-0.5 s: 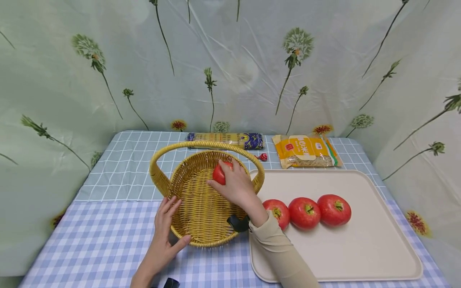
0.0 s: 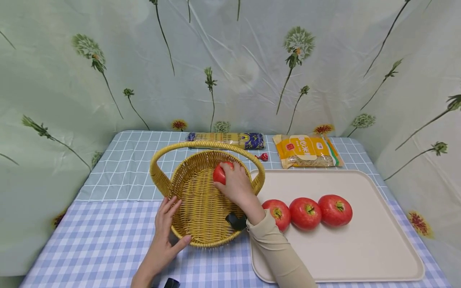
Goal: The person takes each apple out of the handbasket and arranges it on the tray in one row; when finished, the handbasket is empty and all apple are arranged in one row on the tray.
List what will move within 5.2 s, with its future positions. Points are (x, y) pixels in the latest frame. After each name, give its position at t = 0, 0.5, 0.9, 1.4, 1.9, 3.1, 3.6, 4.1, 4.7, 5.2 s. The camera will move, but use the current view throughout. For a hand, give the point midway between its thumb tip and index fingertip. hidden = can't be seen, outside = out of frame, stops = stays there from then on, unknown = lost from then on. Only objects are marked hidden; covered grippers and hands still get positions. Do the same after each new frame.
red apple: (225, 174) (221, 176) (221, 176) (220, 177) (218, 179) (211, 177) (215, 187) (228, 202) (285, 202) (326, 192)
right hand: (214, 174) (209, 178) (208, 177) (208, 178) (207, 180) (198, 175) (204, 186) (221, 206) (285, 203) (329, 191)

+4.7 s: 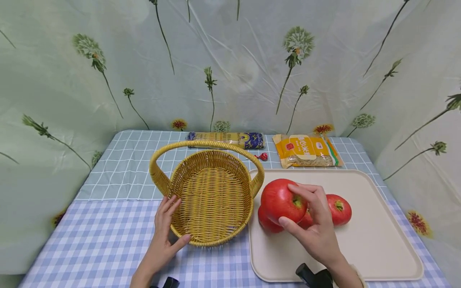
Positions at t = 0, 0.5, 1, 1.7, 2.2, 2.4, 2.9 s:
red apple: (284, 202) (325, 191) (361, 191) (369, 203) (365, 207) stops
right hand: (284, 203) (328, 190) (367, 189) (373, 197) (368, 201) stops

